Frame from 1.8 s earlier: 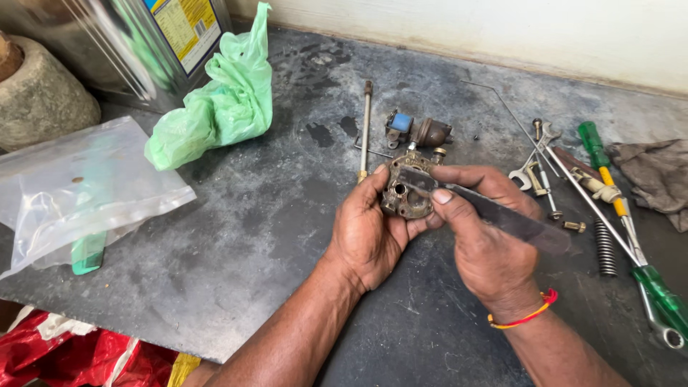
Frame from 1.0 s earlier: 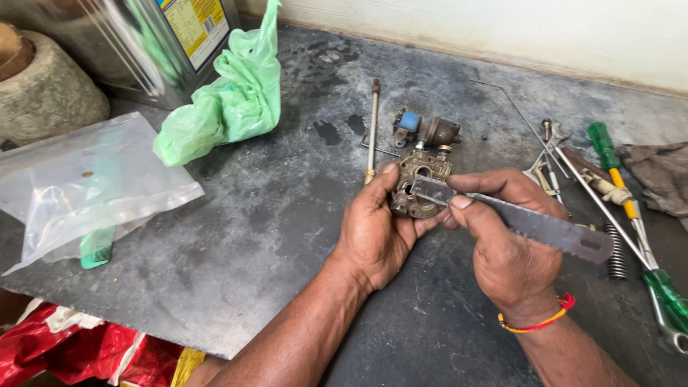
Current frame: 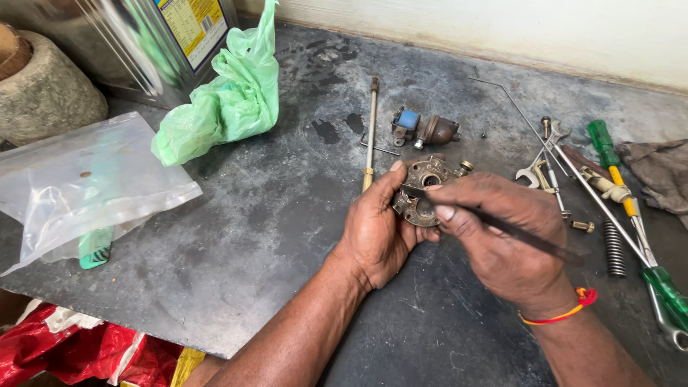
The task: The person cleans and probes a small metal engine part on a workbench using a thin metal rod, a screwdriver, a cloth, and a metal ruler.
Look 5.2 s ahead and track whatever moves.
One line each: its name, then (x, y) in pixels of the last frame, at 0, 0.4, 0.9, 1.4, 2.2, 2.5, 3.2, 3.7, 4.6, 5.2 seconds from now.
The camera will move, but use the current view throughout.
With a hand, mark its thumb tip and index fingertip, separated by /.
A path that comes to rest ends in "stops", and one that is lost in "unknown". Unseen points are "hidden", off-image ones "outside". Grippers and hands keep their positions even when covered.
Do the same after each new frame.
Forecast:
small metal carburetor body: (426, 189) (426, 187) (424, 184) (424, 181) (426, 181) (447, 196) (462, 204) (462, 204) (454, 196) (451, 199)
flat steel blade (ruler-like): (495, 224) (552, 204) (503, 211) (494, 220) (573, 179) (549, 183) (524, 185) (524, 185) (526, 185) (532, 184)
left hand: (394, 164)/(434, 174) (389, 161)/(435, 171) (393, 167)/(428, 162) (394, 168)/(428, 163) (423, 184)/(392, 130) (465, 229)/(428, 124) (482, 240)/(443, 130) (478, 237)/(452, 136) (467, 232)/(436, 131) (470, 237)/(435, 135)
right hand: (443, 209)/(438, 195) (484, 187)/(485, 168) (453, 195)/(452, 179) (449, 192)/(444, 179) (527, 160)/(534, 143) (502, 167)/(498, 152) (502, 156)/(462, 157) (505, 156)/(471, 155) (497, 166)/(473, 152) (498, 164)/(473, 155)

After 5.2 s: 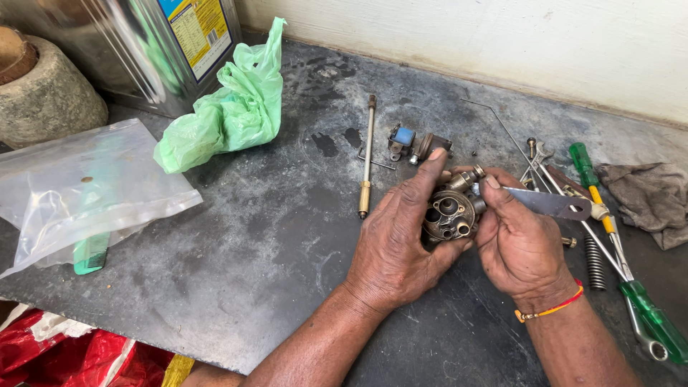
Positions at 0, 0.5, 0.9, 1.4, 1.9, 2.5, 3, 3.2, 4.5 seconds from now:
small metal carburetor body: (450, 211) (449, 209) (440, 187) (403, 192) (410, 197) (411, 197) (409, 186) (403, 186) (409, 202)
flat steel blade (ruler-like): (525, 200) (524, 197) (518, 195) (519, 193) (518, 195) (512, 191) (507, 192) stops
left hand: (468, 247)/(440, 150) (474, 243)/(438, 153) (449, 200)/(420, 174) (361, 169)/(417, 176) (360, 163)/(428, 188) (355, 162)/(425, 187) (374, 174)/(403, 174) (381, 176)/(395, 169) (391, 191)/(393, 169)
right hand: (494, 180)/(470, 171) (494, 184)/(477, 176) (503, 178)/(468, 179) (510, 174)/(475, 178) (502, 174)/(467, 181) (494, 172)/(461, 181) (494, 173)/(459, 182) (492, 172)/(458, 181) (479, 180)/(457, 182)

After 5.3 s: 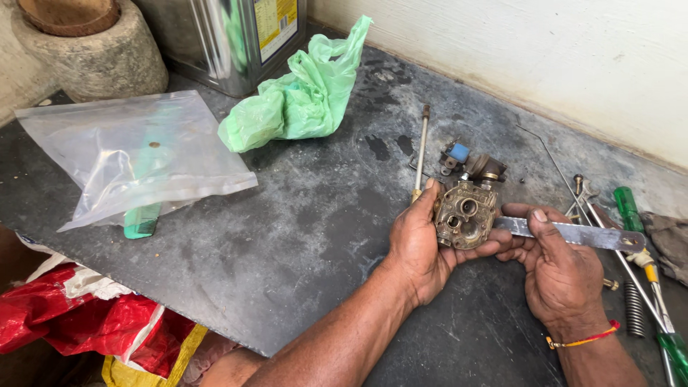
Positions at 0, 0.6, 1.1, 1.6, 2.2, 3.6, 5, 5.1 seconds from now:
small metal carburetor body: (467, 215) (471, 227) (480, 237) (466, 223) (468, 245) (447, 216) (463, 217) (463, 217)
left hand: (428, 181)/(478, 195) (435, 176)/(485, 206) (449, 181)/(491, 214) (455, 192)/(471, 194) (450, 180)/(483, 217) (434, 183)/(446, 189) (420, 170)/(455, 175) (420, 169)/(457, 174)
right hand: (537, 216)/(510, 212) (541, 216)/(519, 213) (545, 216)/(520, 213) (530, 222)/(518, 213) (523, 224)/(515, 211) (550, 222)/(538, 211) stops

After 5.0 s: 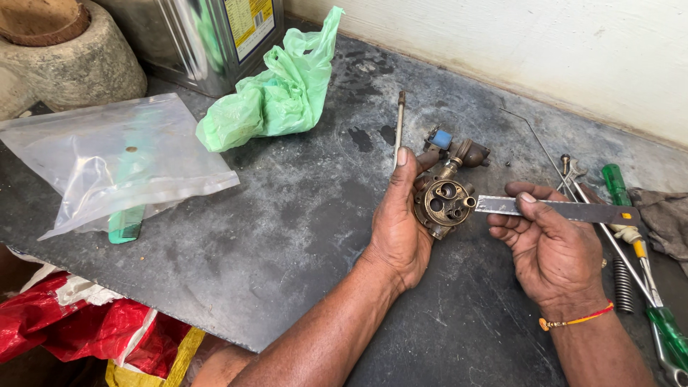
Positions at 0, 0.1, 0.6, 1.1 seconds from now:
small metal carburetor body: (444, 201) (444, 201) (445, 200) (468, 210)
left hand: (397, 157)/(436, 159) (396, 156)/(438, 159) (405, 157)/(442, 166) (475, 246)/(463, 171)

